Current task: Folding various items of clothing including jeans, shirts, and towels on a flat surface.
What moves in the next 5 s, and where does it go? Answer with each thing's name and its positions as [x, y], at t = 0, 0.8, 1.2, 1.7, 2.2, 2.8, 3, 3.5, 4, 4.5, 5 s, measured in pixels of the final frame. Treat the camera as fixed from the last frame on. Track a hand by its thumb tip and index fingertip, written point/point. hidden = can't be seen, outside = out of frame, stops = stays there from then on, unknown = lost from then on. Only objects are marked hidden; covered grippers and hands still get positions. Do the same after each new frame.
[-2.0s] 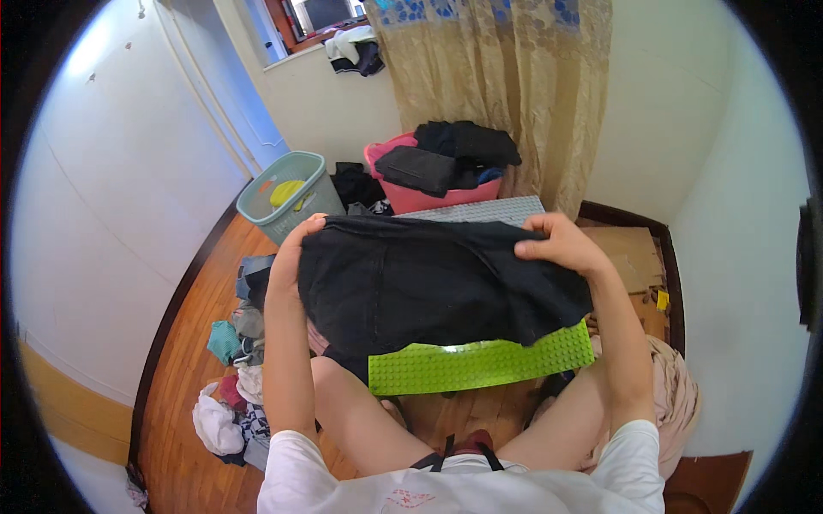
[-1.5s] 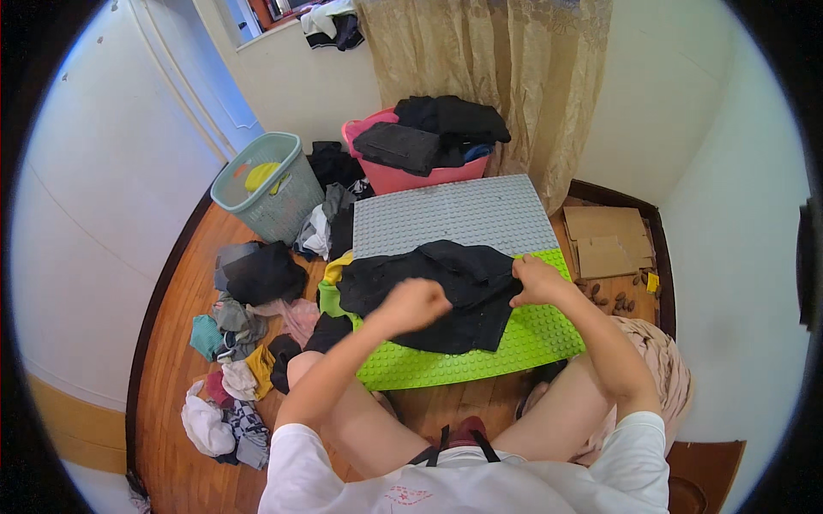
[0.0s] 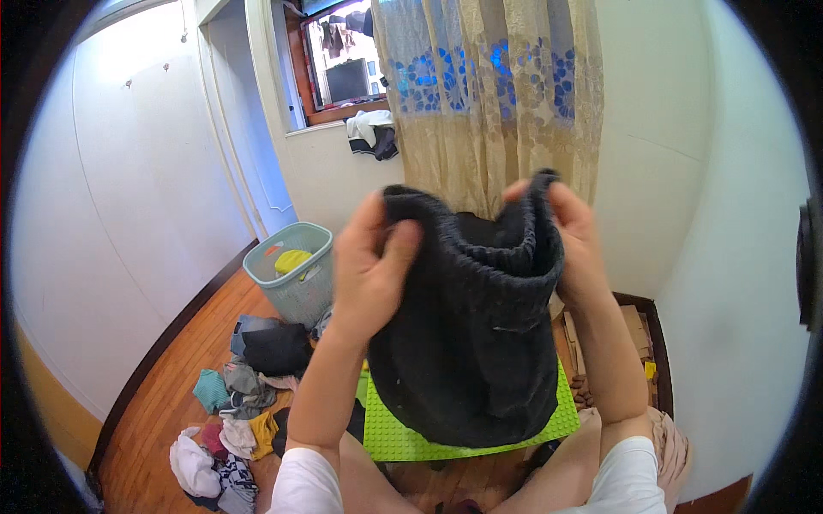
black shorts: [465, 328] [453, 271] [459, 380] [456, 375] [459, 370] [464, 375] [457, 376] [429, 370] [276, 226] hidden hidden
white garment: [193, 465] [193, 465] [193, 465] [193, 465] [193, 465] [193, 465] [193, 465] [193, 465] [193, 465] [193, 465] [196, 487]
left hand: [415, 224]/[419, 212] [428, 227]/[421, 211] [456, 438]/[451, 417] [446, 391]/[439, 377] [463, 398]/[463, 394] [416, 376]/[410, 382] [434, 389]/[441, 401] [425, 366]/[426, 369] [257, 242]/[262, 254] [217, 437]/[195, 424] [209, 477]/[200, 468]
right hand: [522, 210]/[514, 207] [485, 237]/[486, 212] [502, 443]/[494, 426] [486, 393]/[494, 381] [477, 416]/[476, 404] [482, 364]/[491, 343] [472, 372]/[486, 351] [469, 366]/[478, 360] [459, 405]/[465, 386] [477, 403]/[480, 384] [488, 400]/[487, 381]

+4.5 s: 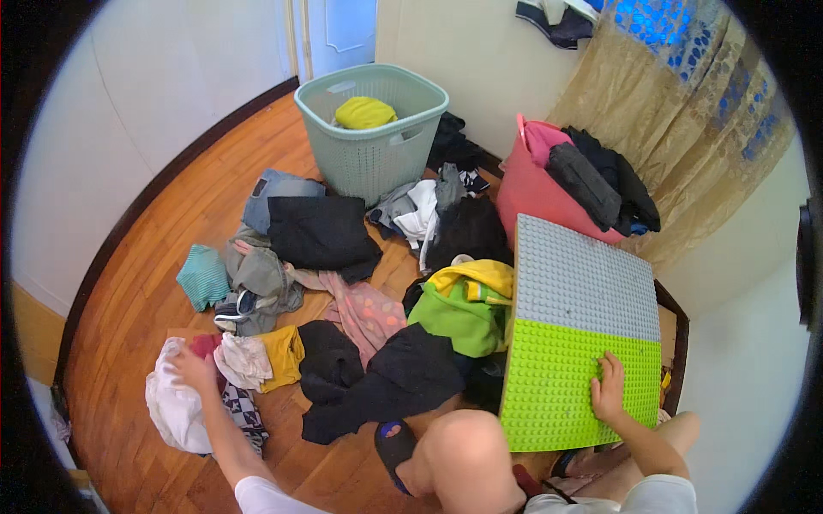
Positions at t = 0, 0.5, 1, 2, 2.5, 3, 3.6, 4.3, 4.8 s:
white garment: [177, 405] [178, 424] [252, 453] [551, 324] [581, 370] [499, 290] [385, 95] stops
gray tank top: hidden outside outside outside outside outside outside [393, 473] hidden
small pale pink patterned cloth: [172, 350] [172, 350] [195, 417] hidden hidden hidden hidden outside outside
left hand: [209, 359]/[179, 341] [191, 403]/[179, 390] [226, 416]/[214, 407] [638, 393]/[623, 289] [598, 411]/[591, 382] [545, 307]/[545, 284] [320, 295]/[308, 303] [375, 453]/[363, 459] [431, 358]/[439, 304]
right hand: [596, 381]/[604, 361] [605, 380]/[610, 360] [598, 379]/[605, 359] [598, 381]/[648, 312] [625, 377]/[615, 347] [568, 358]/[580, 337] [559, 363]/[573, 338] [567, 364]/[583, 340] [571, 359]/[585, 331]

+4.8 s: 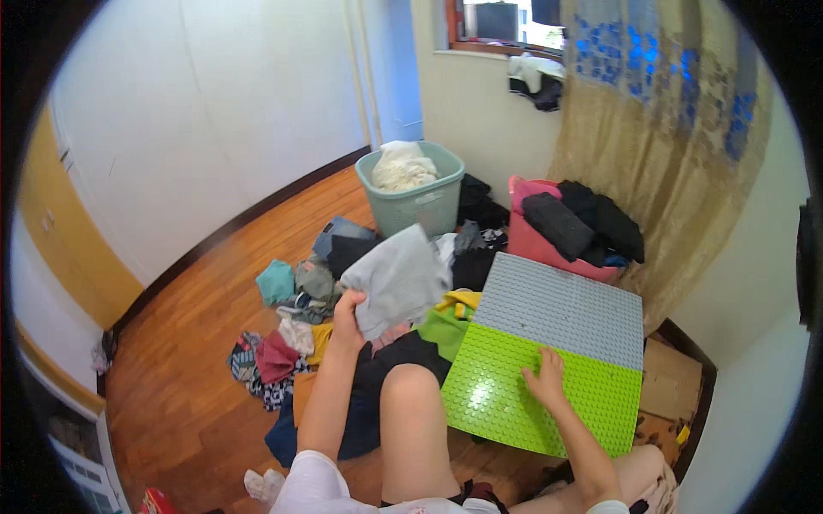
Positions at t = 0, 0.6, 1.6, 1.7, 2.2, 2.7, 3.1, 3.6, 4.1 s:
gray tank top: [396, 279] [598, 359] [584, 424] [585, 430] [615, 333] [626, 277] [562, 364] [550, 368] [560, 364]
left hand: [360, 297]/[378, 278] [540, 305]/[545, 311] [552, 428]/[585, 394] [549, 434]/[577, 412] [542, 251]/[536, 250] [516, 269]/[528, 256] [487, 411]/[485, 401] [498, 323]/[487, 313] [504, 305]/[499, 301]
right hand: [525, 369]/[542, 347] [601, 337]/[599, 327] [629, 424]/[615, 418] [622, 426]/[620, 419] [696, 280]/[701, 287] [686, 325]/[693, 318] [595, 440]/[595, 432] [605, 359]/[611, 359] [623, 340]/[624, 342]

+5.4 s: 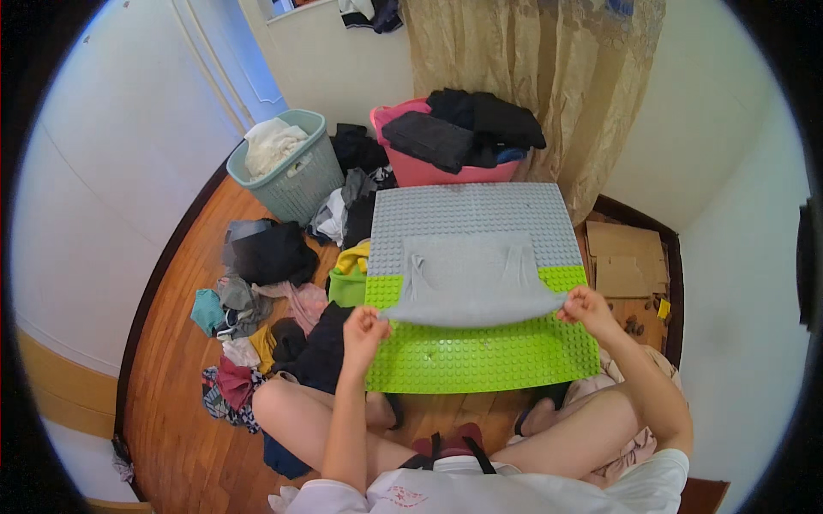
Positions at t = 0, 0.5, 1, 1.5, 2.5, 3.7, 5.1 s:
gray tank top: [469, 283] [471, 280] [474, 272] [468, 272] [454, 271] [440, 268] hidden
navy blue pants: [283, 456] [283, 456] [283, 456] [283, 456] [283, 456] [283, 456] [306, 444]
left hand: [382, 321]/[377, 315] [391, 266]/[386, 263] [408, 252]/[400, 246] [459, 284]/[460, 259] [492, 316]/[479, 287] [430, 278]/[414, 275] [327, 407]/[308, 413]
right hand: [566, 301]/[566, 302] [550, 258]/[551, 264] [543, 251]/[546, 248] [493, 282]/[503, 254] [508, 257]/[515, 251] [488, 286]/[494, 274] [514, 285]/[517, 272]

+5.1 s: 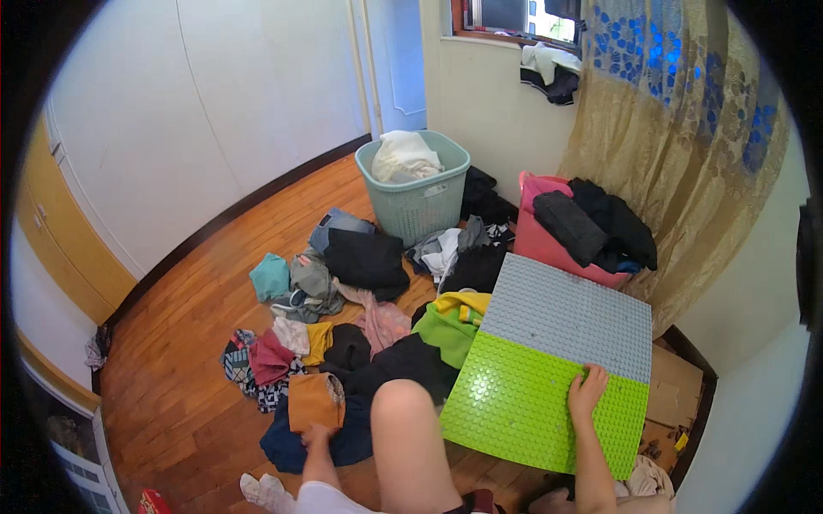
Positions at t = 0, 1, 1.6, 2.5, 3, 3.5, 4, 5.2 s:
navy blue pants: [302, 443] [371, 450] [595, 405] [573, 408] [612, 406] [614, 407] [613, 379] [612, 379]
left hand: [348, 423]/[324, 419] [305, 261]/[304, 251] [539, 371]/[543, 366] [512, 410]/[515, 407] [487, 354]/[492, 329] [478, 304]/[477, 296] [454, 312]/[445, 316] [477, 293]/[474, 292]
right hand: [587, 380]/[595, 370] [574, 366]/[583, 355] [634, 327]/[624, 318] [599, 406]/[611, 386] [734, 432]/[731, 420] [731, 436]/[729, 425] [725, 418]/[720, 408] [722, 419]/[716, 410]

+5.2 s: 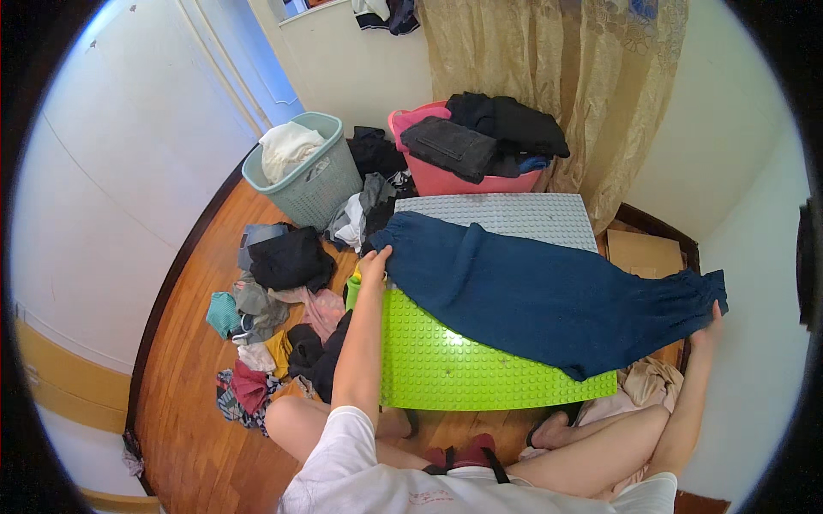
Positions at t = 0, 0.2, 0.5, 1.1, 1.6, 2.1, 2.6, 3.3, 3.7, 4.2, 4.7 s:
navy blue pants: [547, 296] [536, 294] [517, 282] [490, 297] [501, 305] [536, 311] [535, 308] [482, 305] [483, 302] [484, 308] [456, 315]
left hand: [388, 250]/[386, 249] [360, 231]/[359, 229] [290, 268]/[292, 263] [272, 280]/[273, 273] [289, 266]/[284, 249] [433, 277]/[444, 254] unknown
right hand: [715, 297]/[705, 287] [716, 291]/[707, 281] [705, 286]/[695, 275] [674, 297]/[667, 292] [696, 286]/[685, 276] [679, 280]/[672, 274] [671, 272]/[669, 267] [531, 306]/[544, 289] [550, 306]/[556, 302] [483, 299]/[491, 268] [447, 310]/[448, 287]

